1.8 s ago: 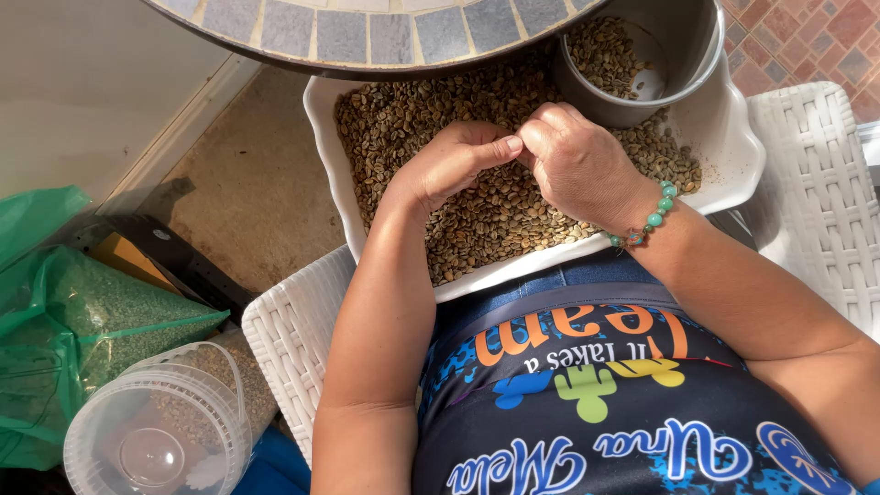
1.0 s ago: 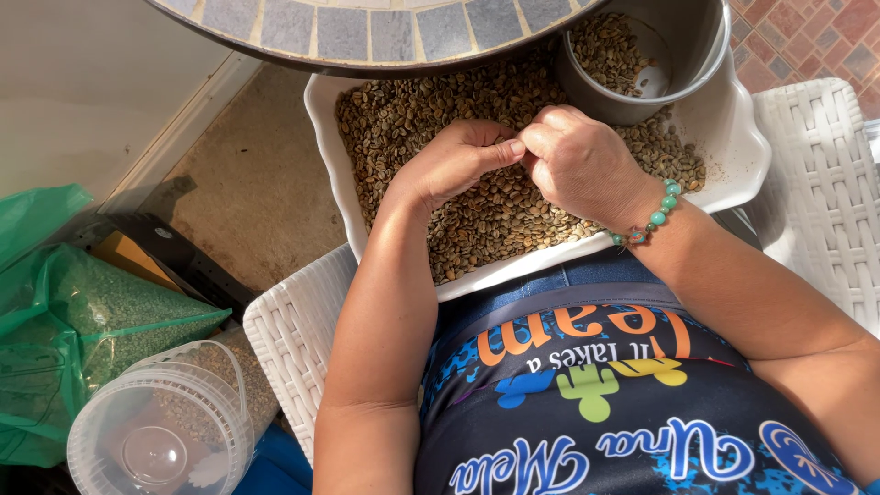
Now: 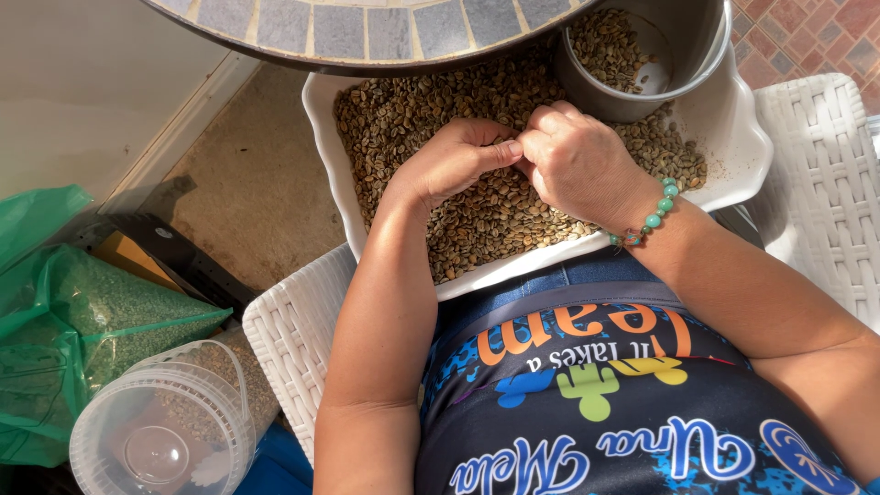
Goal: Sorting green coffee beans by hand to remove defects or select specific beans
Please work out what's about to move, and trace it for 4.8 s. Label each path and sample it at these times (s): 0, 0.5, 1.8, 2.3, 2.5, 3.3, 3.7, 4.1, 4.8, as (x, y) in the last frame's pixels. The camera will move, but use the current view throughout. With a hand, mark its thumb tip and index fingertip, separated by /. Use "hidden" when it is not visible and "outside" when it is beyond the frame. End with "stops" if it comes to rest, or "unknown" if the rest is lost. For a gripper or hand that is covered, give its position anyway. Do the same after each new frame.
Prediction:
left hand: (531, 143)/(527, 143) (531, 144)/(526, 143) (517, 148)/(520, 138) (506, 150)/(528, 140) (507, 149)/(529, 139) (506, 147)/(520, 150) (509, 145)/(513, 159) (511, 145)/(508, 161) (506, 149)/(505, 156)
right hand: (537, 154)/(535, 156) (541, 155)/(536, 156) (524, 150)/(533, 156) (519, 147)/(527, 152) (519, 148)/(527, 153) (521, 150)/(527, 154) stops

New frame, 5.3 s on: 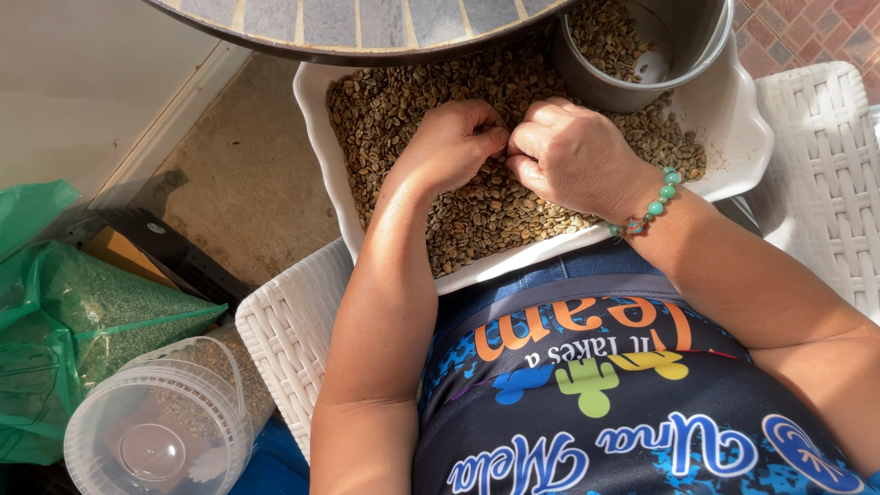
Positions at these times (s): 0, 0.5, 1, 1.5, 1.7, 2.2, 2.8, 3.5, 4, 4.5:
handful of green coffee beans: hidden hidden (483, 135) (493, 139) (496, 137) (504, 142) (502, 132) (500, 136) stops
left hand: (502, 130)/(503, 140) (500, 130)/(506, 136) (490, 81)/(514, 117) (479, 65)/(529, 119) (473, 62)/(525, 108) (473, 60)/(532, 108) (458, 59)/(531, 93) (461, 58)/(532, 92) stops
right hand: (515, 154)/(522, 150) (513, 157)/(522, 153) (516, 139)/(522, 144) (534, 122)/(527, 127) (538, 123)/(530, 125) (528, 120)/(522, 124) (537, 118)/(523, 130) (523, 135)/(523, 134) (520, 136)/(522, 137) (516, 138)/(512, 140)

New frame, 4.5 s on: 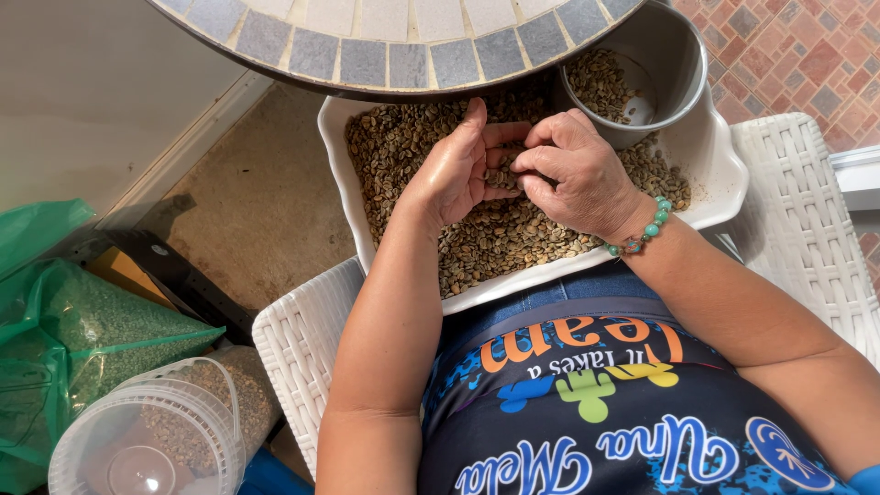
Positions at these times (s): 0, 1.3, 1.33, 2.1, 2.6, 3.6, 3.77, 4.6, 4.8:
left hand: (476, 99)/(535, 127) (481, 118)/(483, 130) (482, 116)/(484, 129) (473, 114)/(518, 156) (467, 121)/(503, 172) (458, 138)/(474, 163) (461, 128)/(494, 167) (472, 131)/(499, 156) (506, 160)/(504, 165)
right hand: (519, 167)/(516, 169) (547, 211)/(516, 179) (546, 209)/(515, 177) (576, 207)/(576, 215) (571, 210)/(575, 215) (511, 227)/(510, 220) (507, 228)/(507, 222) (554, 170)/(562, 170) (590, 144)/(594, 142)

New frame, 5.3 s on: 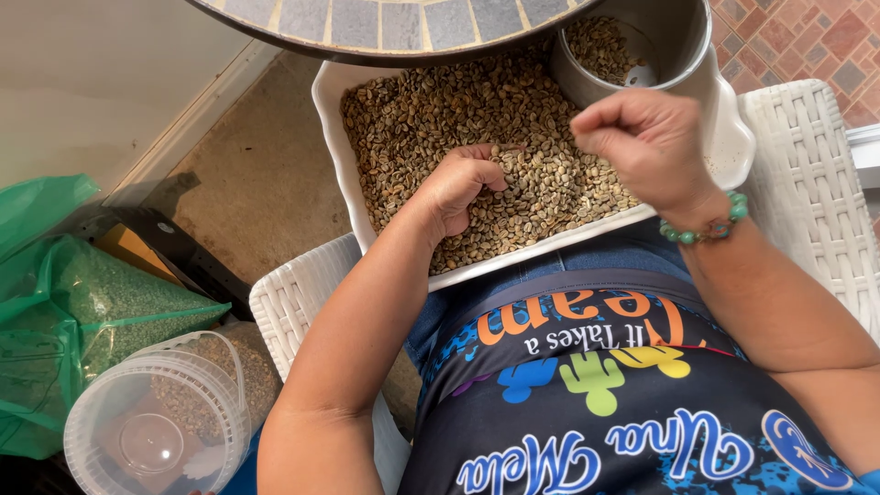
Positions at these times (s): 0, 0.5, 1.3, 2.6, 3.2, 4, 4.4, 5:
left hand: (501, 184)/(520, 166) (497, 179)/(507, 168) (495, 129)/(501, 136) (447, 96)/(492, 130) (442, 86)/(495, 128) (441, 94)/(515, 132) (441, 97)/(524, 130) (440, 99)/(525, 128)
right hand: (571, 131)/(576, 121) (592, 106)/(590, 104) (613, 145)/(599, 149) (549, 130)/(536, 117) (531, 162)/(525, 160) (524, 151)/(520, 144) (526, 140)/(525, 135) (527, 143)/(521, 141)

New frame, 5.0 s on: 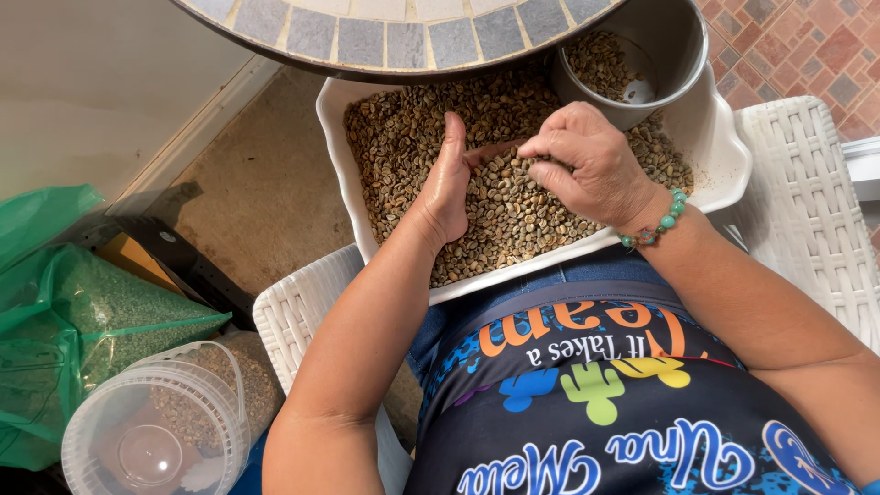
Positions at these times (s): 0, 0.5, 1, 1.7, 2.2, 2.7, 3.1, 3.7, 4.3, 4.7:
right hand: (527, 157)/(522, 155) (518, 177)/(519, 165) (513, 187)/(515, 184) (515, 193)/(513, 188) (517, 199)/(513, 194) (521, 181)/(525, 183) (522, 173)/(520, 174) (513, 185)/(512, 175) (514, 178)/(525, 182) (520, 165)/(530, 178)

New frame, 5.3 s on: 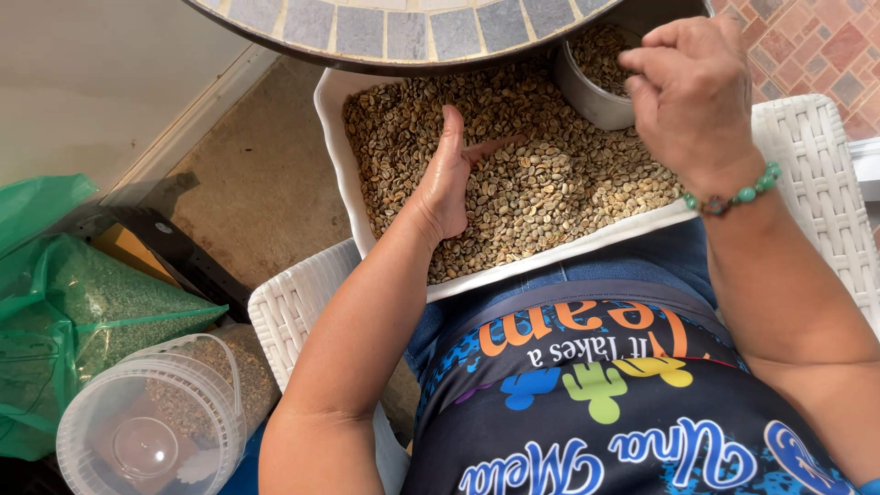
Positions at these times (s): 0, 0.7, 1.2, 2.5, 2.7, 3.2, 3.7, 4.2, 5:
left hand: (442, 107)/(522, 136) (439, 110)/(513, 141) (444, 105)/(522, 135) (452, 102)/(520, 135) (449, 101)/(516, 137) (444, 100)/(508, 136) (447, 99)/(509, 138) (449, 100)/(508, 136) (448, 100)/(467, 114)
right hand: (627, 68)/(626, 59) (507, 182)/(516, 184) (651, 49)/(655, 59) (583, 227)/(568, 162) (576, 226)/(559, 176) (592, 171)/(573, 150) (612, 214)/(611, 166) (597, 210)/(592, 193) (573, 170)/(555, 143)

